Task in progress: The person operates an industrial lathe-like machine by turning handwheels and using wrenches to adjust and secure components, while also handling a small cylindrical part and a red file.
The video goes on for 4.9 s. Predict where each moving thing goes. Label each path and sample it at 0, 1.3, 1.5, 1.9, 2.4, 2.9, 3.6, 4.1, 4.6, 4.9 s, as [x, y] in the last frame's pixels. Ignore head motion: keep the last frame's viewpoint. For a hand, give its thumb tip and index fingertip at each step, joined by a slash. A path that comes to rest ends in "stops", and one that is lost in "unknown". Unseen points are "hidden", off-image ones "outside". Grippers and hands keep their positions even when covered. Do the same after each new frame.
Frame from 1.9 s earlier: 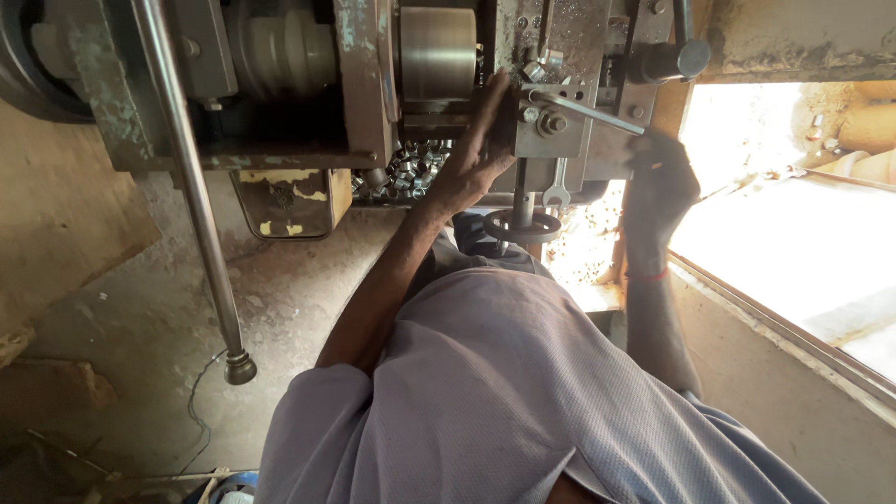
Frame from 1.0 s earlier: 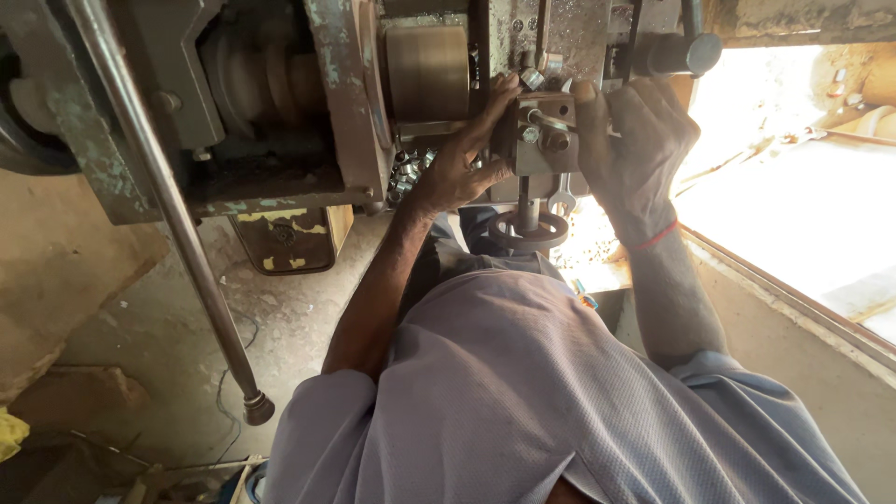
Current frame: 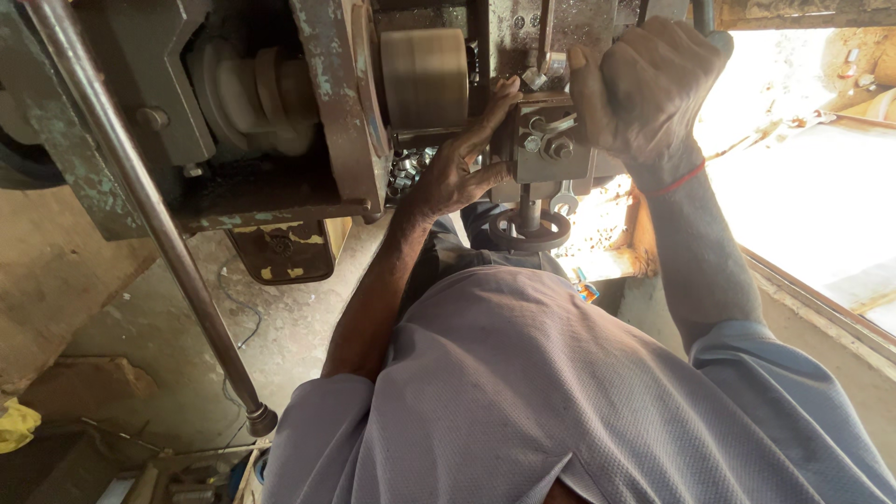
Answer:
L-shaped steel hex key: [560, 126] [546, 138] [545, 136] [545, 138] [546, 141] [549, 141] [550, 138] [550, 140] [561, 142] hidden
left hand: [515, 171]/[511, 96] [515, 174]/[510, 96] [518, 171]/[511, 95] [516, 169]/[509, 92] [519, 174]/[508, 100] [519, 175]/[504, 98] [519, 176]/[507, 100] [519, 177]/[506, 101] [522, 170]/[527, 154] [540, 175]/[539, 165]
right hand: [587, 45]/[628, 103] [557, 153]/[564, 140] [561, 157]/[566, 143] [556, 156]/[570, 148] [565, 162]/[571, 151] [564, 167]/[574, 155] [561, 163]/[573, 147] [562, 164]/[573, 152] [546, 151]/[568, 138] [534, 154]/[522, 158]

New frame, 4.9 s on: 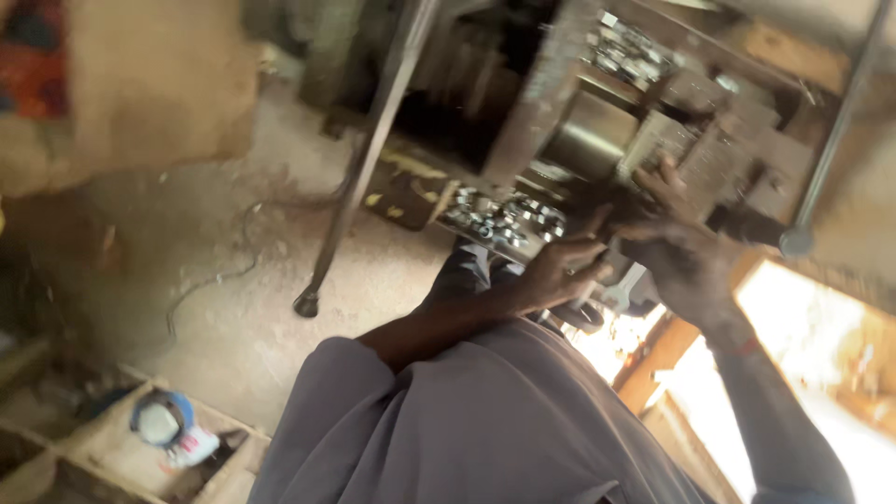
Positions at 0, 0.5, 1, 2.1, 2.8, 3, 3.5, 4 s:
L-shaped steel hex key: hidden hidden hidden [680, 246] [693, 289] [694, 292] [696, 305] [696, 305]
double open-ended wrench: [624, 287] [624, 287] [624, 287] [624, 287] [624, 287] [624, 287] [659, 261] [706, 319]
left hand: [612, 269]/[613, 263] [607, 272]/[623, 233] [597, 281]/[607, 272] [509, 283]/[519, 261] [645, 245]/[645, 229] [647, 217]/[643, 209] stops
right hand: [634, 242]/[628, 237] [641, 228]/[650, 256] [636, 249]/[642, 259] [654, 230]/[674, 196] [675, 277]/[684, 272] [682, 278]/[686, 270] [630, 276]/[658, 275] [682, 325]/[667, 317]

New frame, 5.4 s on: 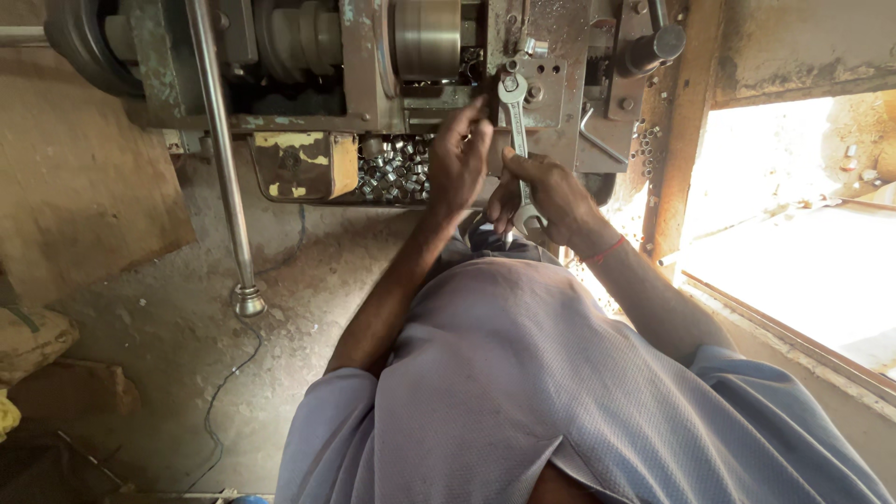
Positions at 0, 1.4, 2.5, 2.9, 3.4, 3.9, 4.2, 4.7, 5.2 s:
double open-ended wrench: [519, 151] [471, 96] [620, 177] hidden hidden hidden hidden hidden hidden
long chrome lever with knob end: [221, 140] [221, 140] [200, 184] [191, 171] [183, 117] [209, 114] [227, 107] [240, 99] [237, 93]
short steel tube: hidden hidden hidden hidden hidden [613, 219] [622, 166] [555, 57] [531, 49]
left hand: [486, 120]/[487, 102] [451, 143]/[477, 154] [254, 257]/[179, 259] [223, 258]/[242, 246] [227, 244]/[246, 244] [241, 241]/[261, 235] [275, 240]/[284, 234] [298, 238]/[299, 227] [297, 243]/[304, 234]
right hand: [512, 151]/[502, 186] [424, 111]/[422, 138] [570, 178]/[562, 171] [591, 181]/[592, 168] [571, 157]/[561, 140] [614, 235]/[619, 242] [625, 200]/[634, 186] [587, 78]/[580, 58] [554, 56]/[573, 42]

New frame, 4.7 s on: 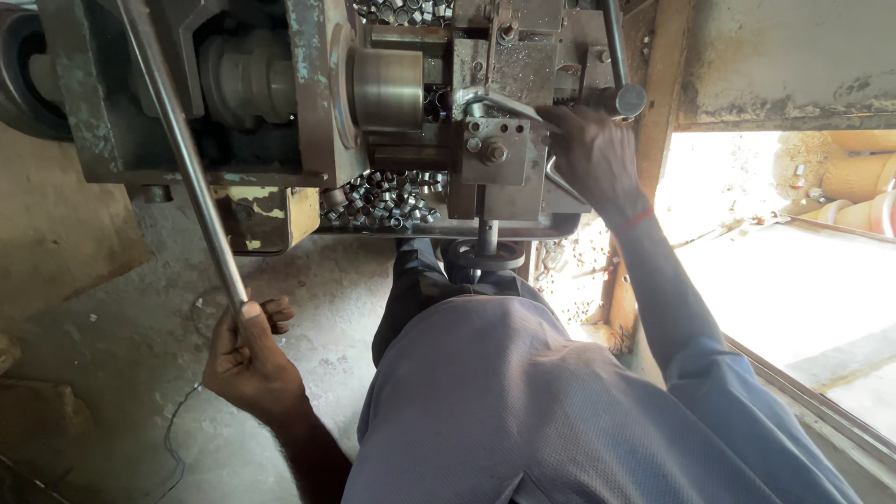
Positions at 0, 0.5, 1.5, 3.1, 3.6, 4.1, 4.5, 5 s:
long chrome lever with knob end: [186, 154] [182, 146] [183, 145] [155, 158] [184, 177] [191, 175] [189, 175] [177, 191]
dark steel feed lever with round hub: [615, 39] [615, 39] [615, 39] [615, 39] [654, 75] [688, 106] [713, 128] [627, 232]
short steel tube: [518, 108] [495, 97] [570, 79] hidden hidden hidden hidden hidden
lathe cross slide with square tool post: [494, 151] [494, 151] [494, 151] [494, 151] [494, 151] [486, 144] [482, 140] [476, 142]
left hand: [249, 305]/[251, 289] [249, 309]/[257, 295] [248, 307]/[260, 296] [228, 301]/[229, 289] [241, 288]/[246, 286] [235, 287]/[241, 289] [230, 296]/[232, 282] [233, 336]/[183, 284]
right hand: [549, 130]/[543, 110] [517, 107]/[536, 92] [592, 103]/[619, 98] [570, 192]/[567, 192] unknown

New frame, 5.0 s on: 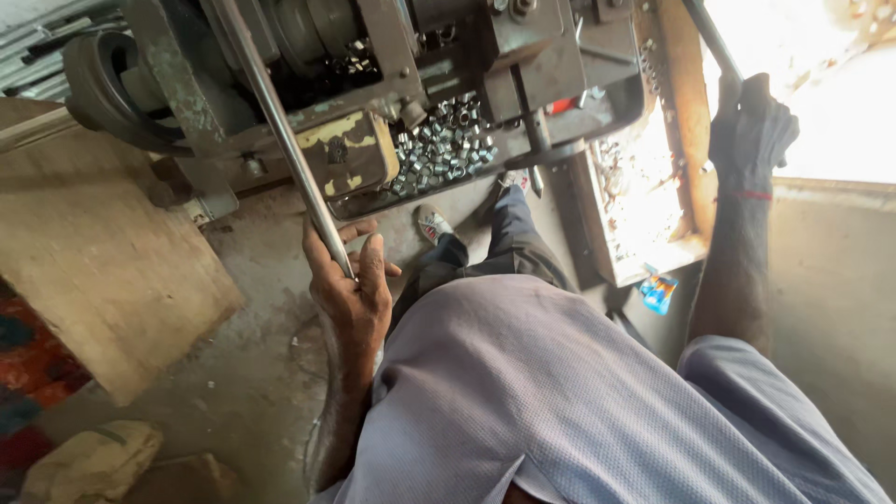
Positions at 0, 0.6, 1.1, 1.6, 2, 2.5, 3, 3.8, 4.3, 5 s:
long chrome lever with knob end: [279, 129] [251, 114] [218, 134] [168, 144] [151, 158] [150, 166] [151, 172] [151, 167] [149, 171] [143, 180]
dark steel feed lever with round hub: [714, 42] [691, 68] [687, 47] stops
dark metal handwheel: [543, 154] [543, 154] [537, 162] [538, 161] [538, 170] [539, 173] [540, 174] [540, 174] [538, 161] [537, 159]
lathe cross slide with square tool post: [524, 14] [514, 17] [499, 43] [509, 61] [521, 85] [523, 90] [526, 90] [527, 84] stops
left hand: [374, 236]/[315, 200] [328, 244]/[278, 224] [193, 308]/[206, 286] [117, 337]/[112, 329] [53, 358]/[94, 337] [57, 360]/[66, 337] [55, 355]/[61, 341] [58, 346]/[65, 326] [61, 350]/[74, 333] [58, 357]/[69, 336]
right hand: [736, 79]/[740, 103] [688, 100]/[701, 111] [532, 196]/[539, 177] [501, 169]/[506, 175] [477, 173]/[488, 201] [539, 196]/[533, 203] [558, 197]/[551, 203] [520, 187]/[510, 183] [560, 168]/[525, 195] [571, 158]/[537, 190]

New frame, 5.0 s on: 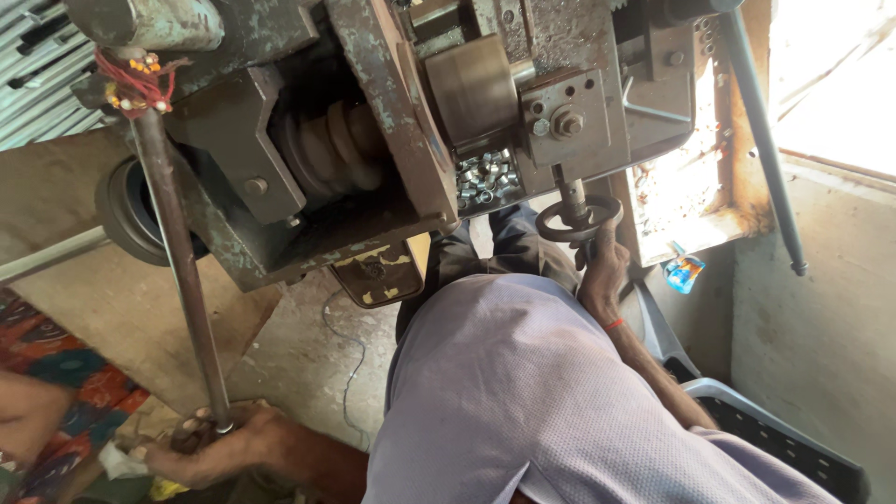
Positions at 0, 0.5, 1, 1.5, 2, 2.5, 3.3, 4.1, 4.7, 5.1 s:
left hand: [147, 459]/[149, 428] [142, 457]/[170, 432] [138, 457]/[165, 434] [140, 455]/[129, 437] [182, 452]/[162, 441] [150, 467]/[172, 437] [153, 457]/[143, 434] [142, 465]/[130, 433] [148, 462]/[133, 436] [199, 431]/[162, 452]
right hand: [615, 219]/[576, 242] [626, 214]/[589, 233] [639, 209]/[600, 229] [554, 225]/[555, 219] [573, 223]/[575, 213] [531, 238]/[540, 242] [620, 223]/[587, 246] [637, 218]/[605, 246] [573, 249]/[564, 248] [562, 223]/[563, 212]

